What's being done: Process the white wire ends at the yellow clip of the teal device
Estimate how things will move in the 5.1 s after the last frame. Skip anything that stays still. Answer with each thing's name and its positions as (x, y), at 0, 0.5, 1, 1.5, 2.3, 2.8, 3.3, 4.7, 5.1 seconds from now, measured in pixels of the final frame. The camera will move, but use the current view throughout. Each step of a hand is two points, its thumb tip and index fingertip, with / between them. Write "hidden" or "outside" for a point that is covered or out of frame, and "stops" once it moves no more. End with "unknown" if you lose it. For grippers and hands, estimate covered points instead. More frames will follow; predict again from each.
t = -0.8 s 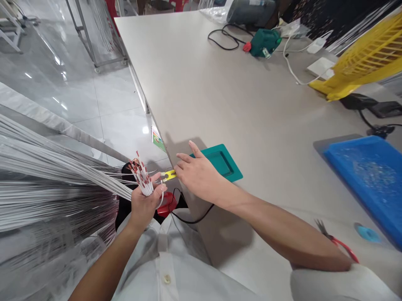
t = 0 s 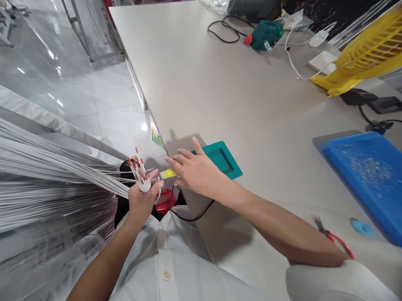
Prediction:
bundle of white wires with red tips: (142, 177) (129, 188) (137, 188) (150, 190) (143, 192) (136, 191) (145, 197) (142, 198) (140, 195)
left hand: (162, 182)/(157, 171) (154, 189)/(151, 188) (161, 196)/(161, 194) (169, 200)/(169, 196) (164, 194)/(161, 188) (160, 194)/(161, 196) (163, 203)/(164, 207) (160, 197)/(163, 200) (160, 196)/(162, 197)
right hand: (175, 180)/(166, 159) (170, 187)/(162, 180) (167, 193)/(164, 197) (162, 194)/(157, 195) (169, 188)/(165, 189) (168, 190)/(165, 195) (167, 202)/(163, 206) (165, 198)/(165, 196) (169, 197)/(165, 192)

